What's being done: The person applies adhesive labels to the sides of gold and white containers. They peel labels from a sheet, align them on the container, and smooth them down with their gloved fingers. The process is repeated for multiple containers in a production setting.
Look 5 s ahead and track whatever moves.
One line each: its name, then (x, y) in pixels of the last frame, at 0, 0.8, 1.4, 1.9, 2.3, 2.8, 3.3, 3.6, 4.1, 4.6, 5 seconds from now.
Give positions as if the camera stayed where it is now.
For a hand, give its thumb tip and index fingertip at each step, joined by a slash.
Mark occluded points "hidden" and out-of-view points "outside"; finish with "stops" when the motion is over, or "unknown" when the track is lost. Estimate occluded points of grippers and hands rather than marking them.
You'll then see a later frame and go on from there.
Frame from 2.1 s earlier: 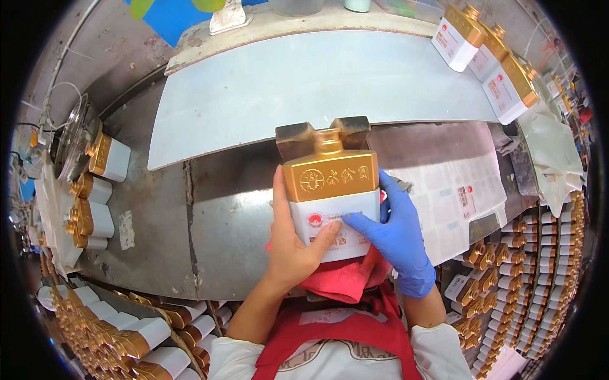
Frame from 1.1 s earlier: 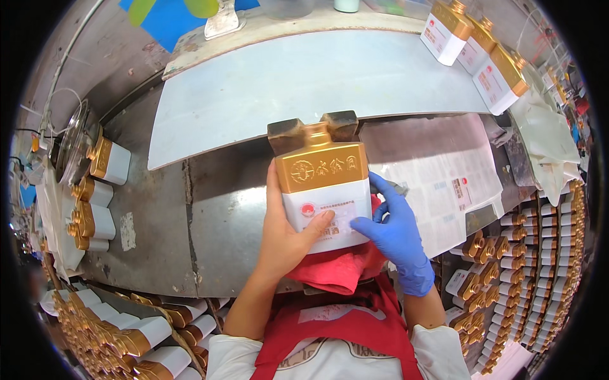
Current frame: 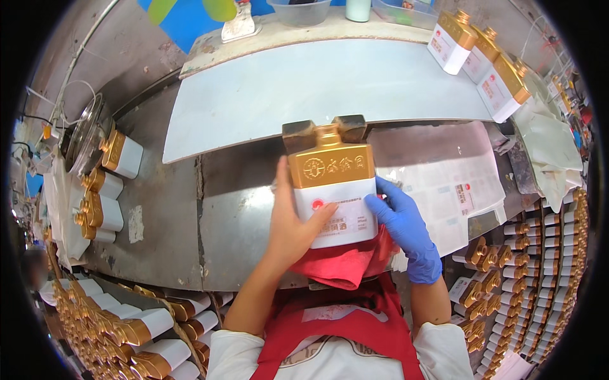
red plastic scraper: (385, 243) (404, 246) (401, 246) (400, 247) hidden hidden hidden hidden hidden hidden hidden
clear label with red logo: (338, 217) hidden hidden hidden (361, 219) (349, 219) (336, 218) stops
left hand: (330, 204)/(288, 157) (338, 223)/(356, 212) (337, 223)/(355, 216) (340, 221)/(354, 216) (341, 223)/(357, 209) (344, 219)/(349, 208) (323, 226)/(283, 174) (328, 228)/(292, 176) (324, 225)/(291, 176) (329, 219)/(290, 173) (325, 208)/(288, 163)
right hand: (373, 194)/(371, 181) (389, 208)/(375, 210) (385, 210)/(374, 210) (381, 213)/(374, 208) (382, 195)/(390, 179) (356, 235)/(366, 215) (358, 221)/(361, 211) (359, 226)/(361, 200) (352, 220)/(362, 192) (361, 214)/(367, 190) (360, 215)/(369, 189)

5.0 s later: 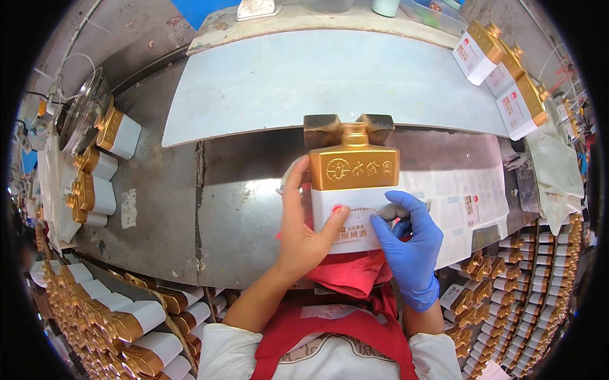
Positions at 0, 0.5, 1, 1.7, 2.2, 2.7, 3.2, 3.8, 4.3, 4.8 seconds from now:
red plastic scraper: hidden hidden hidden hidden hidden (401, 256) hidden hidden hidden (388, 255)
left hand: (340, 211)/(305, 159) (341, 214)/(303, 159) (334, 209)/(301, 159) (332, 212)/(298, 162) (346, 227)/(304, 164) (320, 218)/(301, 164) (352, 232)/(306, 168) (333, 226)/(295, 164) (329, 220)/(302, 164) (340, 207)/(302, 156)
right hand: (377, 222)/(389, 195) (380, 221)/(393, 193) (382, 205)/(401, 173) (372, 226)/(388, 190) (370, 226)/(389, 192) (395, 212)/(395, 189) (373, 222)/(392, 189) (376, 224)/(396, 184) (374, 229)/(393, 186) (376, 207)/(388, 181)

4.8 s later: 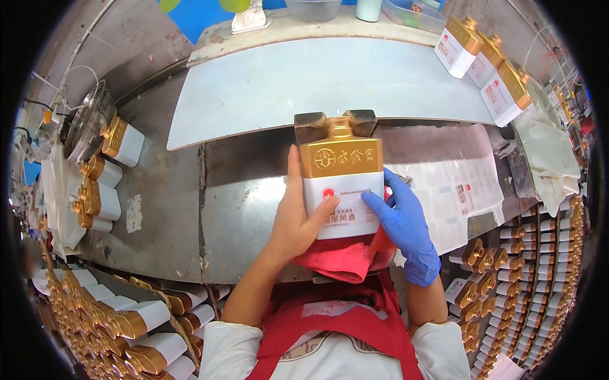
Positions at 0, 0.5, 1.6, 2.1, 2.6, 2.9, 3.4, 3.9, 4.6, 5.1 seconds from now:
red plastic scraper: (383, 241) (442, 197) (397, 203) (363, 208) (397, 200) (402, 198) (389, 205) (360, 186) (335, 247) (395, 247)
left hand: (331, 195)/(295, 152) (329, 188)/(300, 151) (342, 243)/(301, 183) (340, 240)/(297, 183) (331, 225)/(301, 177) (324, 217)/(302, 175) (322, 213)/(301, 172) (318, 184)/(301, 151) (285, 198)/(283, 174) (272, 198)/(270, 179)
right hand: (366, 195)/(377, 173) (449, 198)/(442, 181) unknown

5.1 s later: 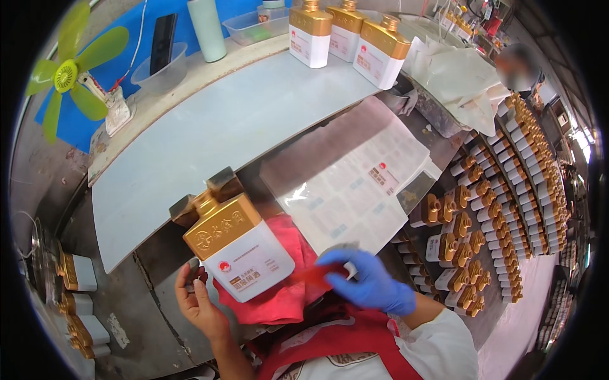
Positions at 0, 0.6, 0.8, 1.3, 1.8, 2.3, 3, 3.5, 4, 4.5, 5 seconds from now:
red plastic scraper: (316, 275) (399, 225) (400, 230) (399, 225) (392, 221) (394, 232) (386, 261) (379, 283) (404, 216) (415, 215) (447, 186)
translucent cover sheet: (347, 179) (347, 179) (347, 179) (347, 179) (347, 179) (347, 179) (347, 179) (346, 185) (343, 172) (348, 170) (383, 153)
clear label with red logo: (383, 178) (383, 176) (377, 181) (368, 184) (363, 186) (358, 188) (357, 187) (357, 187) (357, 187) (357, 187) hidden
left hand: (196, 281)/(186, 266) (189, 274)/(184, 262) (188, 274)/(183, 262) (189, 277)/(187, 266) (187, 277)/(185, 266) (190, 273)/(186, 262) (191, 288)/(187, 277) (196, 297)/(192, 287) (195, 300)/(190, 290) (195, 294)/(193, 285) (196, 293)/(195, 285)
right hand: (328, 280)/(321, 263) (397, 196)/(386, 180) (394, 202)/(379, 188) (390, 197)/(373, 184) (385, 193)/(370, 177) (387, 205)/(370, 187) (358, 275)/(349, 267) (354, 265)/(354, 263) (382, 188)/(379, 190) (387, 198)/(382, 201) (442, 160)/(443, 158)

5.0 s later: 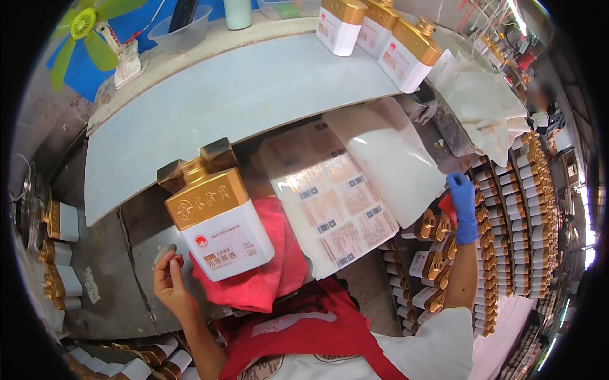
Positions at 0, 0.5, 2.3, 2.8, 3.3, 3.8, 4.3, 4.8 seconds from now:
red plastic scraper: (447, 205) (385, 203) (528, 153) (514, 113) (413, 146) (422, 153) (283, 268) (263, 215)
translucent cover sheet: (390, 157) (392, 144) (470, 104) (508, 62) (481, 95) stops
left hand: (171, 262)/(171, 253) (168, 264)/(169, 256) (172, 254)/(173, 247) (170, 253)/(172, 247) (179, 257)/(180, 251) (174, 256)/(173, 249) (164, 215)/(191, 212) (185, 202)/(185, 199)
right hand: (448, 178)/(449, 176) (372, 178)/(377, 160) (520, 122)/(516, 105) (520, 97)/(517, 95) (404, 124)/(409, 123) (413, 125)/(415, 126) (225, 234)/(225, 224) (208, 187)/(216, 184)

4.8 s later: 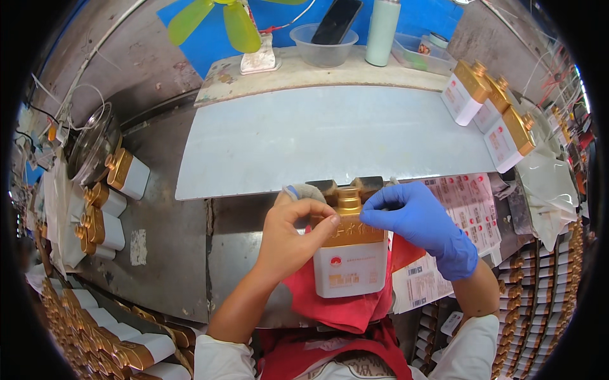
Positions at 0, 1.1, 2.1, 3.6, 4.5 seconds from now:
gold and white bottle: (349, 247) (349, 248) (346, 251) (351, 263) (348, 269)
red plastic scraper: (405, 254) (396, 242) (394, 248) hidden hidden
clear label with red logo: (351, 271) (353, 273) (353, 277) hidden (346, 299)
left hand: (333, 222)/(331, 219) (333, 208)/(329, 202) (339, 218)/(342, 199) (341, 251)/(353, 229) (344, 240)/(359, 236)
right hand: (366, 217)/(364, 215) (365, 206)/(366, 206) (365, 210)/(364, 211) (340, 298)/(347, 261) (382, 289)/(372, 273)

